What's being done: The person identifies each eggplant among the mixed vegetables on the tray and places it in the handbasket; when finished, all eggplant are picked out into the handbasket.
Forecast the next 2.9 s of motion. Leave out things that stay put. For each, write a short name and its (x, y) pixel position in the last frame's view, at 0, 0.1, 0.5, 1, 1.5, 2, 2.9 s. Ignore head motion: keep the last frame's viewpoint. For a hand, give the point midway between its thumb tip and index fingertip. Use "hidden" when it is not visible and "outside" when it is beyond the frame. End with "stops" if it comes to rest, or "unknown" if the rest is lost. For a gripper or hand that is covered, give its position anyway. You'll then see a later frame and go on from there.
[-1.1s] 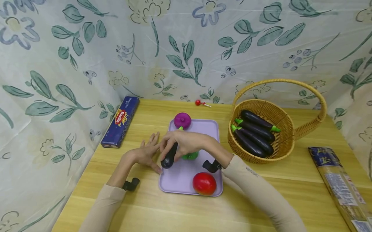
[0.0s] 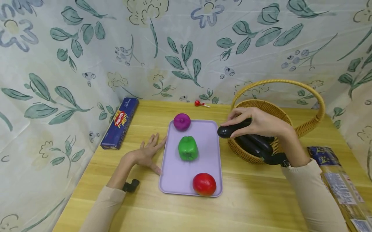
dark purple eggplant: (238, 128) (245, 126) (274, 130) (260, 120) (257, 122) (256, 121) hidden
right hand: (230, 133) (237, 130) (256, 126) (250, 114) stops

